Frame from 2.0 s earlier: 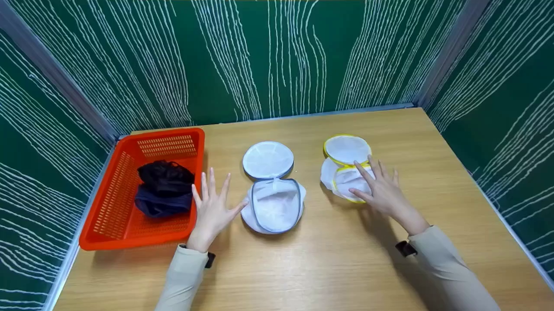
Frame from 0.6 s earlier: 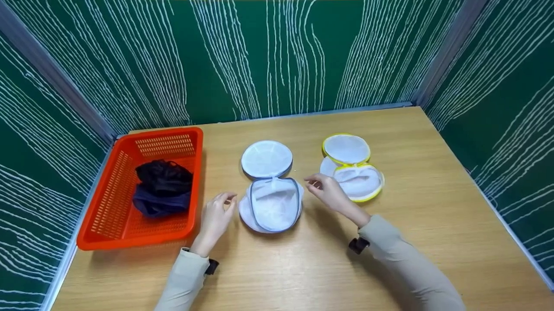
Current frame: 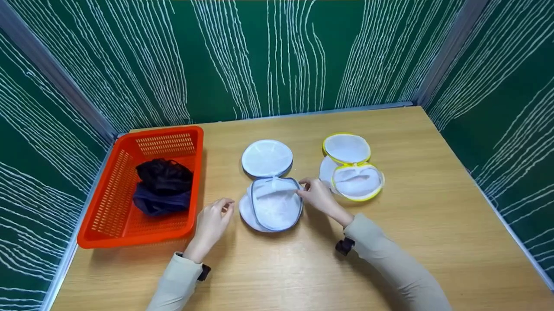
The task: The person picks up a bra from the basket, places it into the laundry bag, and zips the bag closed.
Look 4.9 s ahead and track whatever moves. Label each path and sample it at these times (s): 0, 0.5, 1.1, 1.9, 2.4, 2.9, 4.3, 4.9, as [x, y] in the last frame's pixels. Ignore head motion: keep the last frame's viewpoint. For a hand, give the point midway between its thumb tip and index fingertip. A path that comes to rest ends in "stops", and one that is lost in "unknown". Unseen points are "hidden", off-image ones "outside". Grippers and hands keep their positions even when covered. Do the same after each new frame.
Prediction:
black bra: [164, 175] [164, 175] [164, 175] [164, 175] [172, 175] [167, 176] [165, 171] [161, 164]
left hand: [245, 202] [244, 206] [220, 191] [185, 171] [182, 176] [172, 183] [159, 176] [154, 168]

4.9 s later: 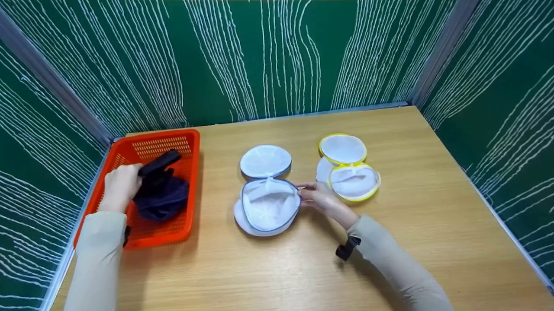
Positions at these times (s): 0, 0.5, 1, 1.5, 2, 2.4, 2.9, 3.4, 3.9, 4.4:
black bra: [158, 168] [154, 158] [160, 147] [180, 144] [212, 153] [234, 165] [254, 180] [262, 192] [265, 199] [268, 203]
left hand: [151, 172] [147, 162] [150, 151] [168, 149] [196, 158] [221, 171] [242, 187] [251, 197] [255, 204] [258, 208]

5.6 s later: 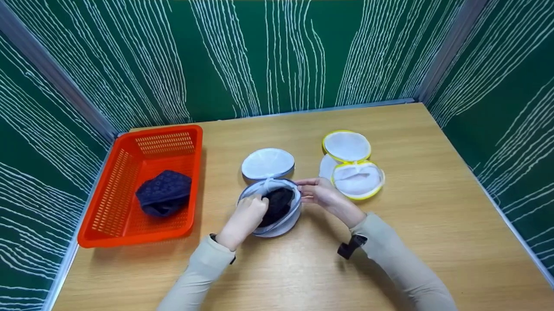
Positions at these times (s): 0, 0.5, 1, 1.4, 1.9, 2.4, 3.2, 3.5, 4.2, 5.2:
left hand: [273, 203] [283, 201] [281, 207] [279, 208] [280, 208] [286, 209] [284, 212] [264, 203] [256, 211] [256, 206]

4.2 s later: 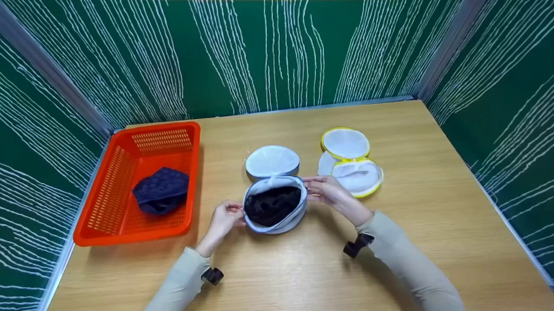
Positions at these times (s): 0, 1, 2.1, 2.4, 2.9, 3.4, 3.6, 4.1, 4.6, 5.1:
black bra: [273, 206] [273, 206] [267, 208] [266, 208] [266, 208] [263, 203] [262, 202] [261, 201] [261, 202] [276, 204]
left hand: [254, 209] [255, 204] [256, 203] [257, 202] [259, 198] [256, 197] [252, 197] [247, 197] stops
right hand: [313, 181] [307, 179] [283, 213] [284, 214] [283, 214] [285, 215] [287, 215] [288, 213] [288, 214] [283, 200]

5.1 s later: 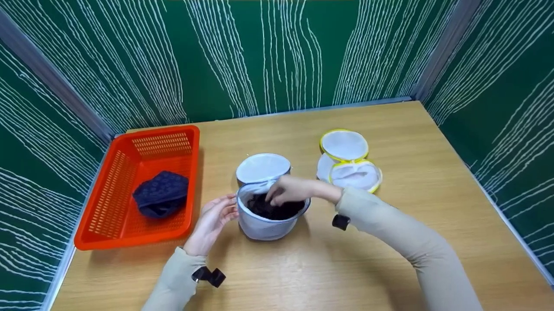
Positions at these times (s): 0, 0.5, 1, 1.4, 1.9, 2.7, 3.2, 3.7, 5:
left hand: [246, 196] [239, 178] [243, 170] [246, 177] unknown
right hand: [281, 201] [295, 165] [301, 167] [299, 171] [298, 173] [298, 164] [299, 155] [300, 151] [307, 160]

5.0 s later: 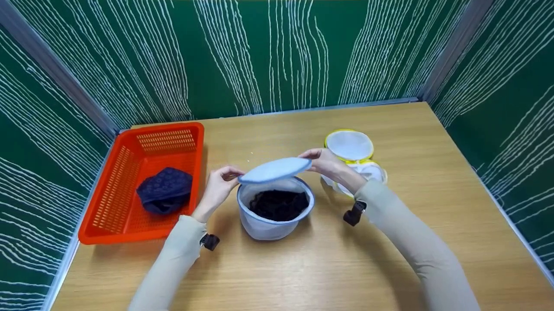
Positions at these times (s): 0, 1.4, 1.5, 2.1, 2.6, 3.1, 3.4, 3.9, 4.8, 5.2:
white mesh laundry bag with gray trim: [274, 206] [276, 203] [276, 204] [277, 208] [278, 212] [277, 217] [276, 221] [278, 227] [277, 232] [277, 232]
left hand: [255, 174] [263, 169] [265, 169] [273, 176] [276, 184] [275, 188] [276, 191] [283, 197] [286, 203] [285, 203]
right hand: [312, 160] [306, 171] [306, 172] [305, 179] [306, 183] [306, 186] [306, 182] [299, 184] [297, 196] [300, 198]

